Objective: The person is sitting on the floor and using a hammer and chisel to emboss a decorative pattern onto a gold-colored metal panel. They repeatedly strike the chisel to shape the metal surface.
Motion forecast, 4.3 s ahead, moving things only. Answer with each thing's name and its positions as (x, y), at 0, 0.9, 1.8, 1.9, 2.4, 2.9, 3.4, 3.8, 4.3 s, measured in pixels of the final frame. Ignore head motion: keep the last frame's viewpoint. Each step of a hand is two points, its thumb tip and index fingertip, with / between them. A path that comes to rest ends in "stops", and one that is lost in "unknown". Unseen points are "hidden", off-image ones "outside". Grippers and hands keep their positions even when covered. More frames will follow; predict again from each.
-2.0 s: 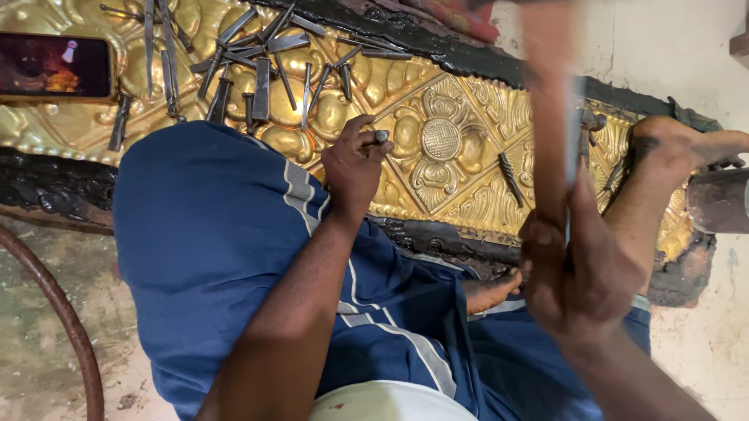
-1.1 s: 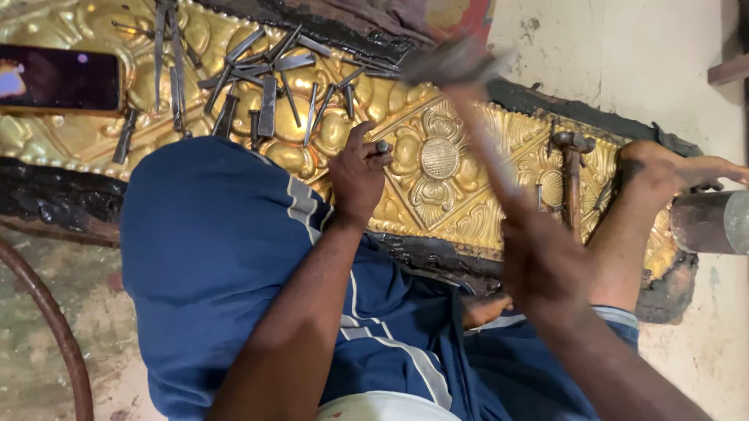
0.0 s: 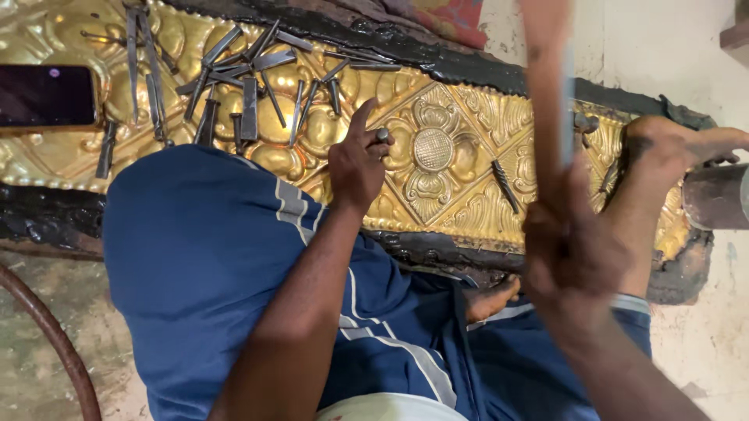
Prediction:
wooden-handled cross-peen hammer with blue stripe: (550, 94) (607, 139) (449, 182) (466, 168) (503, 174) (472, 153) (463, 161) (461, 149) (458, 152)
thick steel punch: (382, 136) (389, 129) (398, 135) (400, 138) (402, 131) (392, 129) (393, 128) (386, 131) (388, 133)
left hand: (380, 137)/(373, 94) (381, 135)/(397, 97) (380, 134)/(408, 102) (380, 132)/(411, 102) (387, 126)/(407, 98) (382, 128)/(399, 87) (390, 138)/(386, 84) (390, 137)/(380, 82) (388, 142)/(373, 89)
right hand: (509, 207)/(520, 156) (556, 238)/(599, 201) (484, 238)/(493, 197) (480, 240)/(491, 201) (482, 246)/(499, 212) (488, 225)/(501, 191) (492, 222)/(504, 174) (492, 233)/(493, 177) (489, 238)/(491, 189)

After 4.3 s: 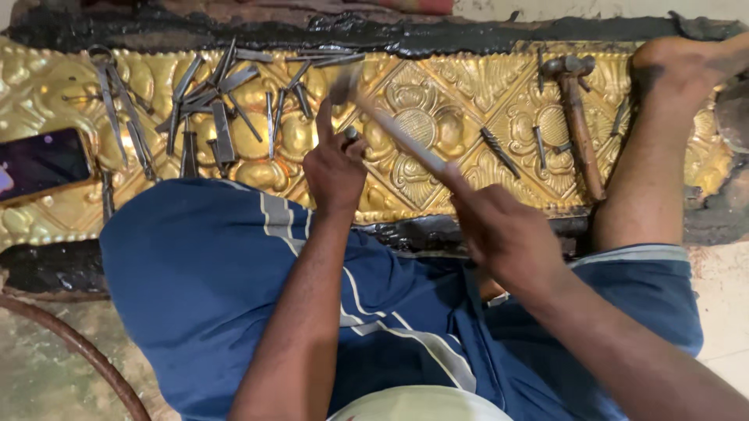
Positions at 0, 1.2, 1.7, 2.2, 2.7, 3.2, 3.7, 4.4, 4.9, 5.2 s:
wooden-handled cross-peen hammer with blue stripe: (404, 138) (425, 128) (402, 103) (432, 49) (430, 97) (417, 126) (450, 149) (576, 142) (469, 122) (444, 146)
thick steel punch: (350, 136) (348, 112) (352, 118) (350, 114) (350, 115) (347, 116) (339, 110) (355, 112) (319, 113) (333, 108)
left hand: (354, 145)/(322, 99) (343, 119)/(343, 85) (356, 121)/(333, 86) (359, 122)/(332, 87) (354, 123)/(332, 86) (353, 119)/(329, 82) (350, 115)/(340, 91) (349, 118)/(350, 82) (318, 108)/(308, 91) (338, 108)/(326, 82)
right hand: (460, 215)/(444, 166) (459, 199)/(460, 144) (446, 171)/(425, 124) (470, 151)/(462, 105) (459, 178)/(446, 131) (461, 182)/(448, 137) (462, 218)/(476, 177) (525, 125)/(519, 134) (472, 190)/(490, 148) (457, 206)/(468, 165)

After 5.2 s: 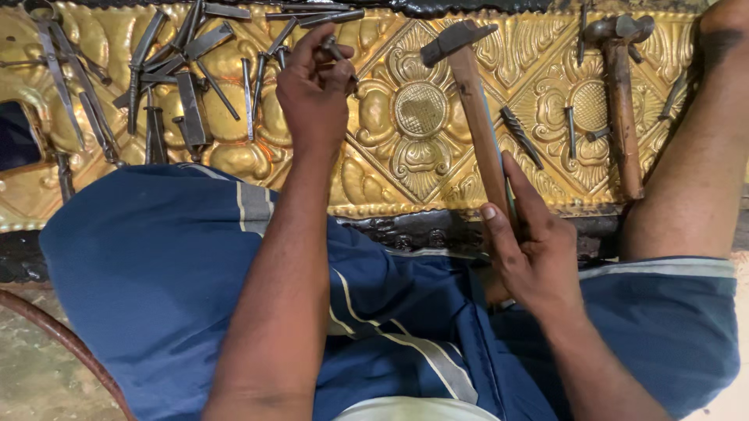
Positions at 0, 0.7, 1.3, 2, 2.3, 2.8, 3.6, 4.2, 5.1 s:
wooden-handled cross-peen hammer with blue stripe: (482, 129) (627, 107) (687, 180) (462, 95) (450, 111) (490, 120) (626, 57) (475, 117) (466, 113)
thick steel punch: (338, 58) (363, 69) (363, 78) (367, 87) (362, 89) (335, 67) (363, 78) (357, 64) (361, 71)
left hand: (344, 60)/(330, 22) (349, 74)/(361, 26) (352, 80)/(363, 32) (356, 86)/(356, 34) (352, 93)/(356, 41) (348, 72)/(333, 32) (367, 82)/(343, 28) (355, 77)/(343, 26) (353, 74)/(338, 15)
right hand: (489, 210)/(511, 157) (580, 189)/(591, 166) (528, 204)/(566, 159) (487, 198)/(493, 152) (482, 203)/(487, 161) (483, 210)/(518, 153) (543, 201)/(577, 159) (496, 211)/(524, 156) (473, 213)/(517, 146)

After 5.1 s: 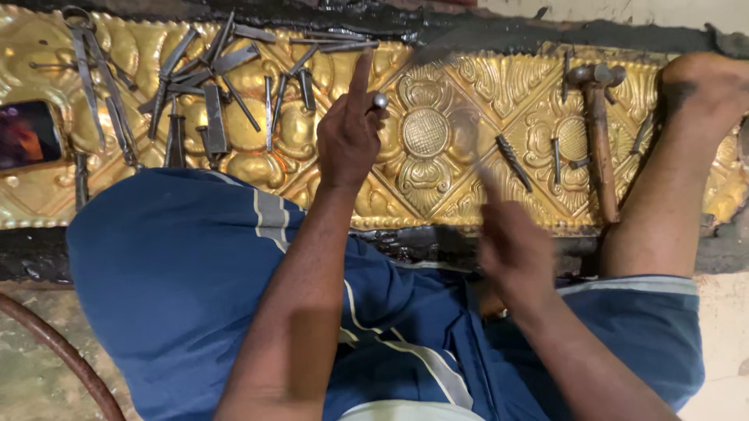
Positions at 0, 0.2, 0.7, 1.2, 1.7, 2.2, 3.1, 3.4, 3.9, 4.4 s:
wooden-handled cross-peen hammer with blue stripe: (474, 140) (496, 122) (463, 199) (457, 213) (458, 212) (454, 224) (519, 149) (601, 163) (467, 143) (507, 139)
thick steel punch: (378, 102) (381, 98) (341, 64) hidden hidden hidden hidden hidden hidden hidden
slim dark steel chisel: (157, 112) (157, 112) (157, 112) (222, 97) (288, 82) (355, 66) (392, 87) (399, 90) (403, 96) (407, 98)
left hand: (368, 104)/(363, 54) (373, 106)/(365, 54) (348, 72)/(333, 24) (175, 68)/(177, 58) (178, 82)/(168, 84) (356, 67)/(353, 59) (393, 102)/(396, 99) (398, 106)/(402, 97) (398, 110)/(399, 103) (400, 110)/(403, 105)
right hand: (479, 230)/(520, 170) (493, 208)/(509, 171) (474, 261)/(488, 230) (466, 264)/(467, 233) (465, 263)/(467, 230) (470, 261)/(452, 248) (522, 239)/(545, 196) (521, 210)/(539, 183) (497, 223)/(503, 178) (502, 206)/(518, 171)

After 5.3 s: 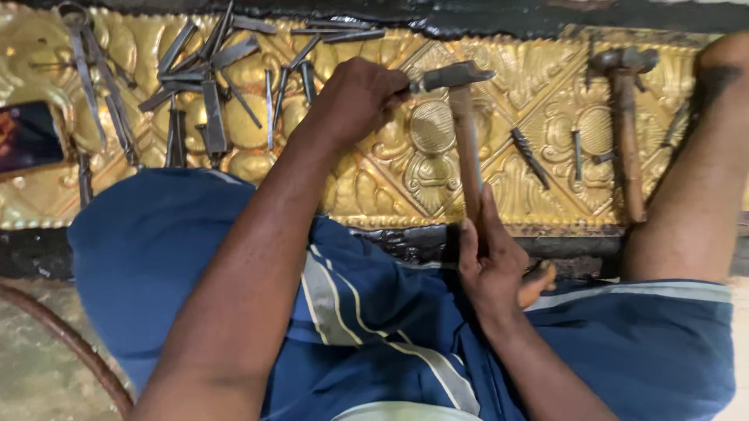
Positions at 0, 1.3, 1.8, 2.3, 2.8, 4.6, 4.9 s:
wooden-handled cross-peen hammer with blue stripe: (468, 152) (472, 107) (592, 78) (458, 112) (574, 86) (555, 142) (507, 141)
slim dark steel chisel: (411, 88) (389, 71) (397, 65) (391, 73) (396, 64) hidden (405, 61)
left hand: (393, 99)/(399, 88) (393, 77)/(392, 61) (393, 81)/(393, 79) stops
right hand: (471, 222)/(498, 185) (500, 191)/(500, 148) (550, 192)/(587, 138) (496, 213)/(503, 164) (546, 183)/(589, 131) (506, 215)/(551, 181) (500, 211)/(533, 171)

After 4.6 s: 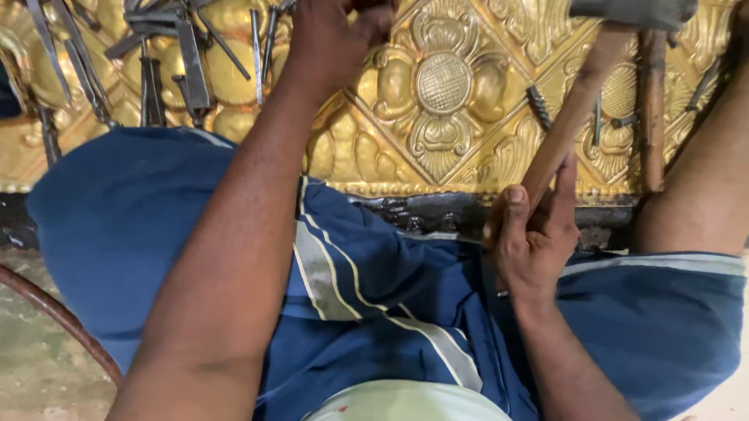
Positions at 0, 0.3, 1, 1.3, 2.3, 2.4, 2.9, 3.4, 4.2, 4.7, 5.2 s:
wooden-handled cross-peen hammer with blue stripe: (573, 111) (521, 110) (500, 100) (482, 112) (535, 148) (659, 130) (699, 193) (475, 145) (631, 156) (520, 147) (491, 138)
slim dark steel chisel: hidden (406, 15) (414, 32) (419, 37) (392, 61) (395, 67) (405, 71) (401, 79) (409, 72) (357, 47) (373, 63)
right hand: (514, 193)/(565, 155) (509, 188)/(547, 145) (503, 185)/(540, 146) (494, 187)/(533, 146) (536, 245)/(567, 198) (590, 240)/(639, 198) (566, 224)/(615, 189) (507, 227)/(528, 191) (518, 250)/(550, 224) (494, 236)/(539, 188) (488, 231)/(518, 180)

